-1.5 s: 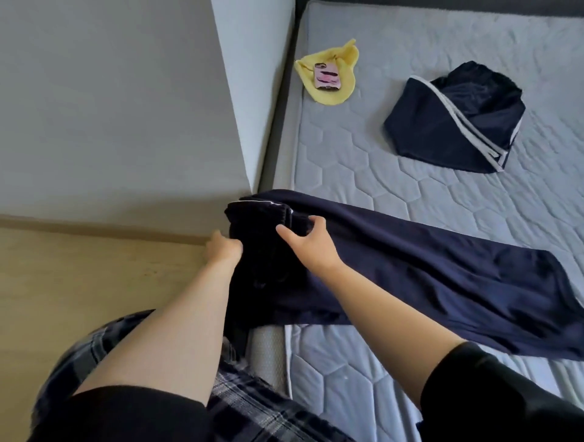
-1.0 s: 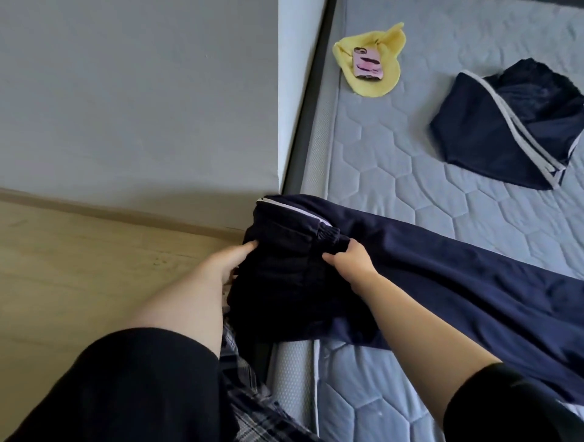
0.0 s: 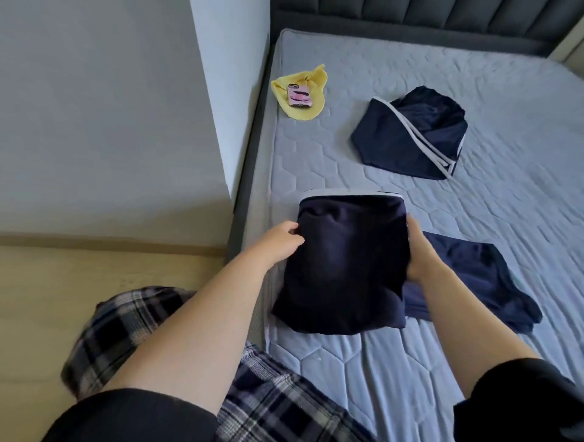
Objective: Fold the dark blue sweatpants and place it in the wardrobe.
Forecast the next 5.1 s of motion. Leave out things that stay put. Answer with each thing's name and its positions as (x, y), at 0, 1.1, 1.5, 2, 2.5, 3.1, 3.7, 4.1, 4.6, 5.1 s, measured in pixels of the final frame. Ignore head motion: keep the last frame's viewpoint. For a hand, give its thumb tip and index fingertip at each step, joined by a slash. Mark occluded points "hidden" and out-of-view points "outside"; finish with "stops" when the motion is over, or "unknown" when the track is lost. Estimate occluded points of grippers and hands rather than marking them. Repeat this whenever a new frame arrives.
dark blue sweatpants with white stripes: (365, 269) (343, 252) (273, 233) (362, 259) (346, 251) (347, 251) (324, 272) (325, 270) (344, 276) (335, 246)
left hand: (300, 238)/(300, 226) (310, 226)/(298, 216) (226, 208)/(214, 198) (331, 231)/(331, 218) (321, 239)/(311, 233) (317, 243)/(316, 235) (297, 239)/(279, 237) (291, 236)/(264, 219) (344, 255)/(336, 223) (313, 219)/(310, 193)
right hand: (389, 212)/(382, 224) (356, 228)/(363, 243) (276, 221)/(295, 221) (420, 217)/(393, 231) (364, 227)/(371, 232) (370, 233)/(373, 235) (280, 197)/(287, 196) (302, 179)/(305, 184) (360, 231)/(355, 247) (338, 206)/(337, 209)

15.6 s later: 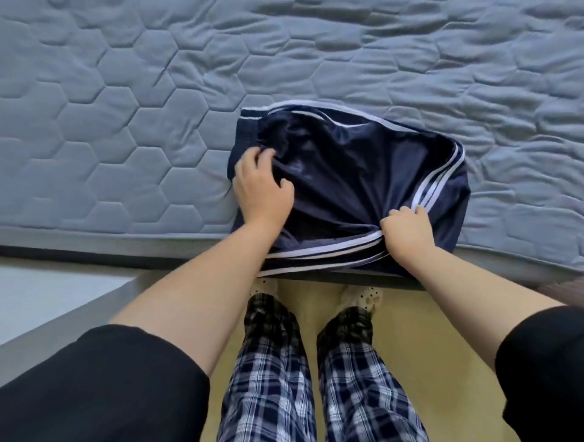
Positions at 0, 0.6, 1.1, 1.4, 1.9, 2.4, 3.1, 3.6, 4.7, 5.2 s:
shiny navy sweatpants with three white stripes: (351, 187) (389, 227) (355, 293) (344, 335) outside outside hidden hidden hidden (241, 165)
left hand: (282, 179)/(270, 151) (330, 272)/(352, 249) (292, 336)/(316, 316) (300, 364)/(301, 362) outside outside outside outside outside (103, 104)/(116, 129)
right hand: (393, 225)/(384, 227) (404, 241)/(396, 186) (346, 349)/(341, 304) (342, 379)/(349, 366) outside outside outside outside outside (279, 17)/outside

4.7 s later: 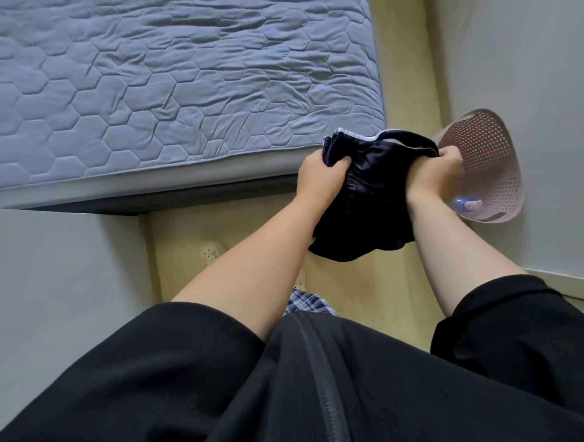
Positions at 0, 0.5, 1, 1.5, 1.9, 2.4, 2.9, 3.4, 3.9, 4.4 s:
shiny navy sweatpants with three white stripes: (372, 196) (157, 59) (179, 99) (186, 124) (214, 132) (232, 124) (235, 118) (243, 117) (237, 126) (234, 123)
left hand: (346, 157)/(342, 166) (68, 47)/(75, 62) (56, 115)/(36, 86) (240, 129)/(244, 121) (286, 146)/(293, 138) (302, 149)/(302, 128) (292, 133)/(300, 114) (296, 136)/(298, 135) (285, 147)/(299, 131) (293, 146)/(299, 137)
right hand: (431, 162)/(428, 157) outside (149, 112)/(158, 103) (283, 141)/(285, 135) (336, 135)/(358, 137) (340, 108)/(342, 104) (363, 105)/(376, 109) (348, 123)/(345, 123) (353, 119)/(360, 127) (338, 132)/(360, 131)

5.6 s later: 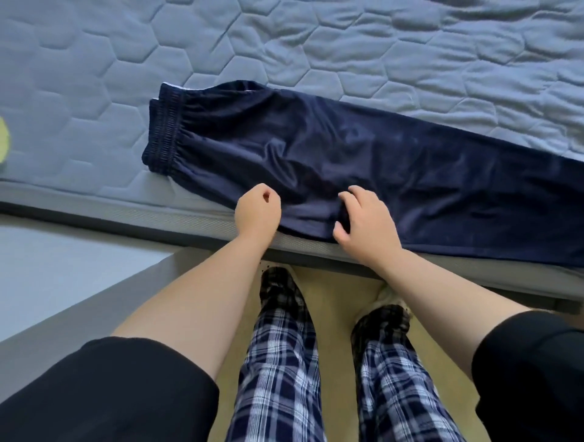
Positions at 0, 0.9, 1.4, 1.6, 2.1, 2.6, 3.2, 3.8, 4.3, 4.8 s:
shiny navy sweatpants with three white stripes: (383, 173) (345, 163) (396, 172) (393, 171) (411, 176) (340, 170) (400, 190) (403, 188) (394, 185) (395, 187)
left hand: (269, 193)/(275, 200) (203, 135)/(194, 127) (274, 158)/(255, 137) (281, 144)/(269, 140) (311, 164)/(294, 146) (192, 147)/(189, 136) (348, 183)/(353, 170) (328, 158)/(308, 131) (339, 113)/(334, 120) (344, 146)/(321, 154)
right hand: (339, 223)/(344, 198) (288, 160)/(282, 161) (334, 158)/(344, 168) (311, 159)/(316, 163) (368, 174)/(385, 180) (256, 176)/(271, 166) (423, 167)/(393, 179) (417, 170)/(443, 146) (392, 126)/(419, 133) (430, 165)/(434, 168)

